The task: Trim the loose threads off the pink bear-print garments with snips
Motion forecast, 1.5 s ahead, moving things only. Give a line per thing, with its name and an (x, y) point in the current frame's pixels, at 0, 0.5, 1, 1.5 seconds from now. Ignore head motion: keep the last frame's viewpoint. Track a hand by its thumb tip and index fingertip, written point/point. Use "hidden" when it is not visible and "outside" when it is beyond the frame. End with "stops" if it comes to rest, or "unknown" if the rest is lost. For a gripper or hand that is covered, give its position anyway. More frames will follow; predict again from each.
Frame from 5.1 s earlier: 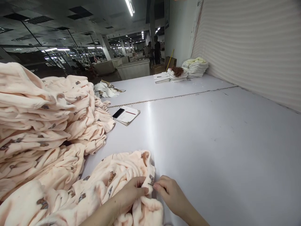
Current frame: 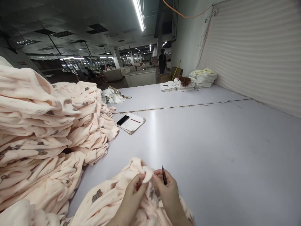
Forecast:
black thread snips: (164, 176) (160, 188) (163, 183) (157, 185)
left hand: (150, 181)/(149, 181) (148, 179)/(152, 180) (150, 180)/(154, 181) (138, 181)/(140, 183)
right hand: (153, 175)/(154, 176) (157, 191)/(153, 184) (159, 182)/(155, 177) (157, 187)/(154, 184)

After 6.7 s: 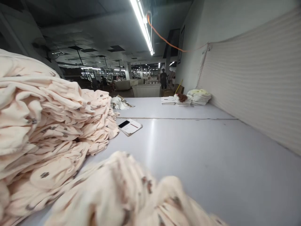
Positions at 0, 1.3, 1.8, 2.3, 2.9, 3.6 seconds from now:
black thread snips: hidden hidden hidden (113, 151) (121, 149) (121, 149)
white paper notepad: (130, 127) (130, 127) (127, 136) (125, 147) (125, 144) (125, 144)
black smartphone: (124, 124) (124, 124) (122, 128) (123, 135) stops
red pencil: (135, 126) (135, 126) (135, 132) (139, 143) (142, 142) (138, 144)

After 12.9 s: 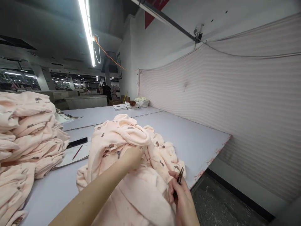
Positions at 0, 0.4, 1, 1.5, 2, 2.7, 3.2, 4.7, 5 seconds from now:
bunch of pink bear-print garments: (125, 173) (126, 174) (126, 177) (124, 178) stops
black thread snips: (179, 181) (174, 194) (157, 183) (159, 191) (151, 195) (153, 190) (149, 197) (148, 202) (147, 206)
right hand: (174, 179)/(171, 175) (169, 193)/(162, 189) (148, 187)/(147, 189) (151, 194)/(149, 191) (149, 195)/(146, 190) (152, 191)/(151, 192) (146, 198)/(143, 194) (150, 203)/(146, 194) (149, 207)/(145, 196)

